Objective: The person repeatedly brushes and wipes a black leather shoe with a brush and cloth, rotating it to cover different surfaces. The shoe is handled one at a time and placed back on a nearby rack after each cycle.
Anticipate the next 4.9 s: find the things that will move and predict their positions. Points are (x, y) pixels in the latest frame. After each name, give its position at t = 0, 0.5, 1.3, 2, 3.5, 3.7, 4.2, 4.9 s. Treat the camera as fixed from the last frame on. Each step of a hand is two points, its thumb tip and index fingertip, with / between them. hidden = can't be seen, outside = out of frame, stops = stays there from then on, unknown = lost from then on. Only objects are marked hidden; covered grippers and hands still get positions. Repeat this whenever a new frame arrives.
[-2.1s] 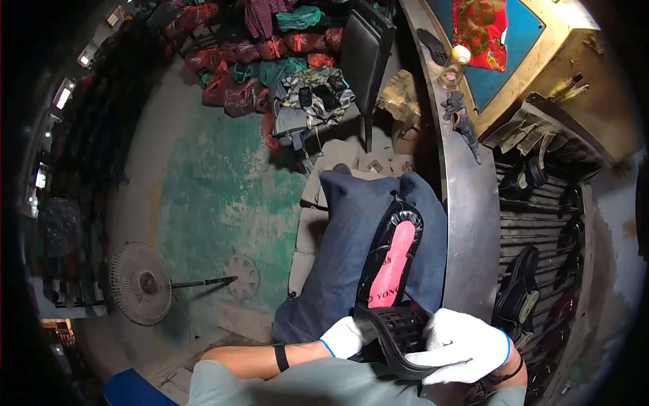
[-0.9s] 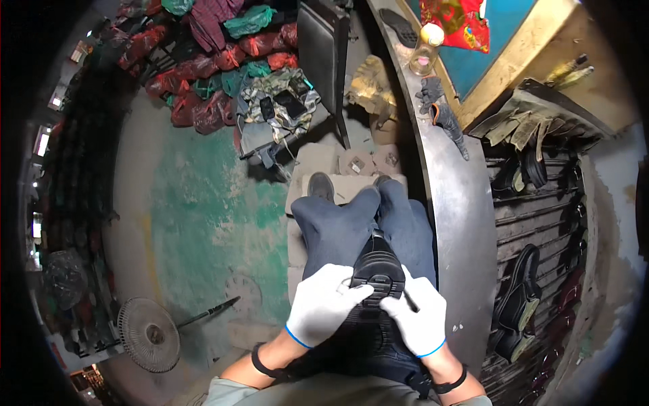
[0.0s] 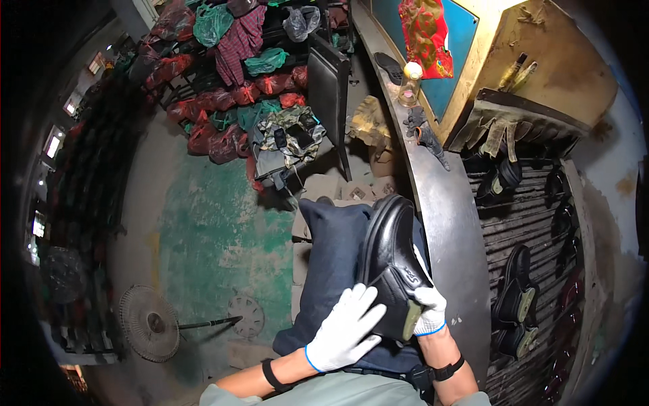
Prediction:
black leather shoe on a last: (396, 266) (376, 287) (370, 296) (413, 311) (511, 268) stops
black rubber sole: (367, 259) (367, 231) (362, 246) (384, 310) hidden hidden hidden (493, 271)
black leather shoe on a last: (491, 185) (491, 185) (491, 185) (491, 185) (491, 185) (495, 203) (511, 258) (398, 283)
black rubber sole: (510, 173) (510, 173) (510, 173) (510, 173) (360, 298) (350, 296) (358, 301) (361, 250)
left hand: (369, 331)/(376, 298) (356, 271)/(363, 255) (373, 278)/(358, 238) (389, 238)/(396, 234) (379, 280)/(375, 249) (367, 256)/(368, 237) (363, 244)/(385, 238) (349, 223)/(384, 202)
right hand: (419, 294)/(405, 256) (399, 307)/(408, 270) (361, 357)/(389, 280) (430, 342)/(418, 286) (486, 203)/(513, 209) (491, 202)/(503, 201) (520, 283)/(500, 244) (382, 352)/(431, 289)

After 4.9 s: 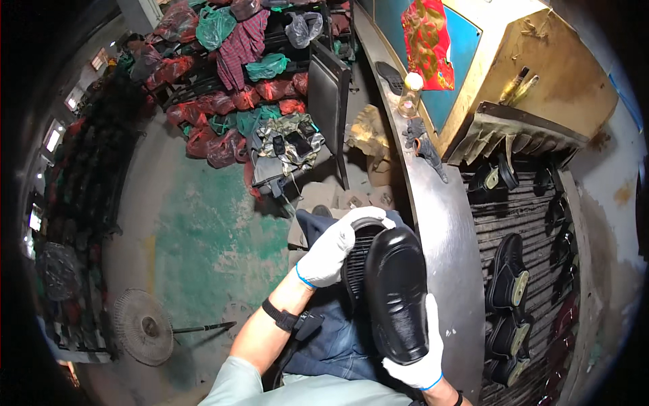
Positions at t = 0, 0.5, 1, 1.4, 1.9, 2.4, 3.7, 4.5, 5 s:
black leather shoe on a last: (398, 292) (385, 295) (410, 301) (413, 290) (394, 297) (393, 293) (374, 278) (364, 241) (367, 228)
black rubber sole: (359, 259) (368, 232) (362, 259) (377, 250) (379, 231) (377, 239) (394, 316) (387, 321) (376, 308)
left hand: (350, 232)/(384, 212) (352, 250)/(389, 215) (364, 236)/(367, 196) (372, 216)/(399, 197) (364, 245)/(402, 214) (360, 254)/(402, 225) (367, 355)/(393, 342) (371, 310)/(372, 280) (367, 278)/(352, 257)
right hand: (381, 360)/(429, 297) (372, 364)/(413, 302) (405, 366)/(433, 300) (394, 362)/(440, 293) (379, 364)/(424, 305) (374, 361)/(416, 305) (404, 329)/(392, 308) (393, 318)/(392, 288) (388, 286)/(398, 261)

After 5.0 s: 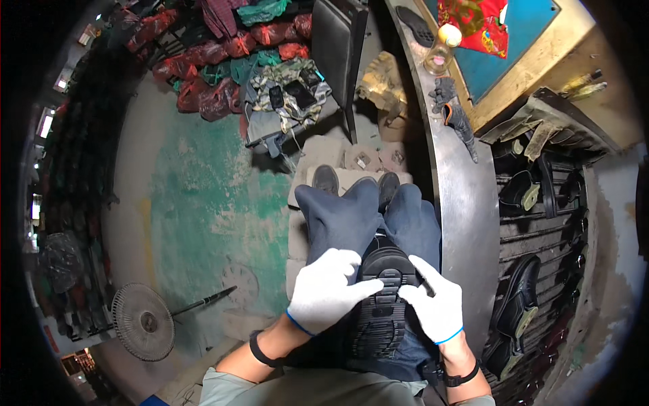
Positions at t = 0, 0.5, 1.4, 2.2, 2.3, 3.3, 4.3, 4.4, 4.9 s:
black leather shoe on a last: (383, 247) (395, 319) (410, 325) (382, 342) (378, 342) (407, 351) (530, 289) stops
black rubber sole: (381, 304) (369, 352) (376, 310) (361, 269) (360, 271) (366, 328) (507, 285) stops
black rubber sole: (548, 186) (548, 186) (548, 186) (548, 186) (548, 186) (548, 186) (548, 186) (560, 215) (396, 309)
left hand: (376, 290)/(360, 264) (402, 374)/(352, 318) (360, 305)/(358, 274) (373, 323)/(353, 245) (370, 324)/(352, 247) (375, 241)/(398, 246) (391, 281)/(400, 274) (398, 286)/(406, 276) (390, 297)/(390, 263)
right hand: (398, 295)/(412, 264) (398, 344)/(413, 328) (435, 339)/(399, 304) (369, 379)/(417, 309) (369, 379)/(416, 305) (422, 376)/(408, 303) (555, 234)/(564, 233) (550, 222)/(552, 218) (493, 243)/(513, 241)

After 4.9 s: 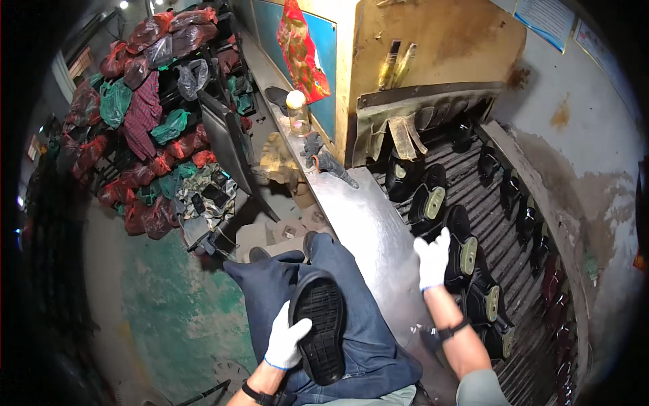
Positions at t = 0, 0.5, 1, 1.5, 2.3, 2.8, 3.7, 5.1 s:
black leather shoe on a last: (428, 203) (445, 211) (379, 282) (307, 338) (281, 336) (264, 301) (282, 310) (252, 323)
black rubber sole: (319, 327) (298, 336) (275, 324) (249, 291) (259, 280) (273, 277) (299, 349) (273, 373)
left hand: (314, 320)/(309, 296) (287, 300)/(301, 273) (278, 288)/(302, 255) (255, 299)/(293, 247) (244, 307)/(296, 252) (313, 365)/(333, 322) (334, 377)/(332, 353) (323, 378)/(252, 326)
right hand: (416, 245)/(440, 232) (459, 221)/(450, 215) (422, 302)/(378, 278) (353, 383)/(363, 316) (338, 376)/(349, 315) (327, 337)/(330, 276) (340, 369)/(313, 352) (322, 353)/(315, 332)

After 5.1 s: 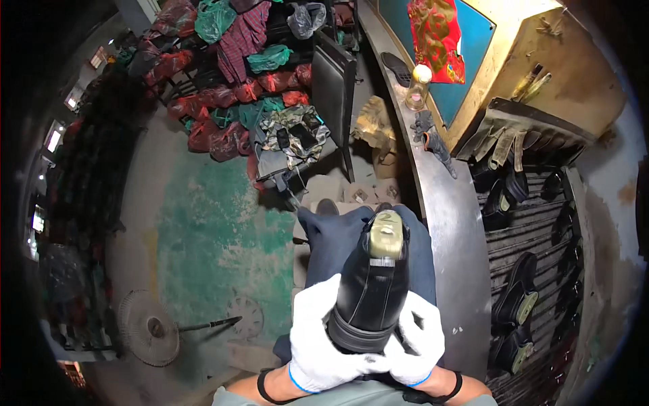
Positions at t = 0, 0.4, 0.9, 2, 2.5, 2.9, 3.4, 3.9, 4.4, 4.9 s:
black leather shoe on a last: (373, 279) (400, 301) (377, 326) (408, 331) (519, 278) stops
black rubber sole: (358, 337) (368, 276) (363, 275) (362, 319) (498, 279) (499, 281) stops
black leather shoe on a last: (497, 204) (497, 204) (497, 204) (497, 204) (497, 204) (497, 204) (497, 204) (497, 204) (535, 229) (480, 294)
black rubber sole: (517, 185) (517, 185) (517, 185) (517, 185) (517, 185) (545, 209) (399, 296) (382, 304) (378, 298) (391, 298)
left hand: (391, 352)/(340, 281) (382, 364)/(390, 329) (365, 320)/(365, 261) (386, 255)/(394, 256) (375, 279)/(385, 275) (388, 278)/(395, 275) (391, 285)/(397, 274) (376, 279)/(374, 255) (368, 256)/(375, 234) (386, 254)/(399, 226)
right hand: (391, 326)/(397, 303) (420, 321)/(398, 297) (384, 357)/(409, 275) (413, 364)/(409, 302) (521, 279)/(529, 265) (526, 210)/(526, 207) (472, 298)/(479, 292) (482, 242)/(508, 241) (516, 254)/(509, 239) (448, 335)/(460, 282)

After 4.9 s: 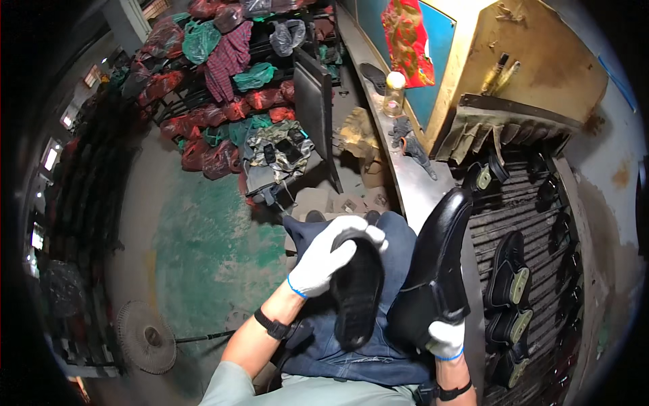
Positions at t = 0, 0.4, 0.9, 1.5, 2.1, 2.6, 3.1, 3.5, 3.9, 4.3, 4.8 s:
black leather shoe on a last: (434, 274) (381, 293) (366, 290) (357, 285) (344, 260) (355, 270) (344, 229) (347, 216) (347, 230) (347, 282) (384, 303)
black rubber sole: (357, 289) (341, 259) (353, 228) (346, 235) (365, 299) (362, 313) (356, 279) (356, 265) (354, 272) (345, 333) (356, 301)
left hand: (355, 250)/(369, 224) (337, 242)/(368, 210) (338, 252)/(377, 213) (356, 297)/(376, 220) (365, 352)/(385, 342) (369, 354)/(379, 340) (361, 304)/(357, 275) (354, 274)/(338, 254) (369, 312)/(335, 273) (385, 339)/(321, 275) (342, 307)/(340, 268)
right hand: (433, 330)/(443, 278) (379, 357)/(425, 294) (369, 358)/(407, 298) (357, 335)/(381, 283) (381, 269)/(371, 250) (386, 348)/(367, 328) (381, 315)/(384, 287) (381, 284)/(389, 262) (375, 299)/(387, 271) (395, 328)/(401, 294) (416, 316)/(388, 299)

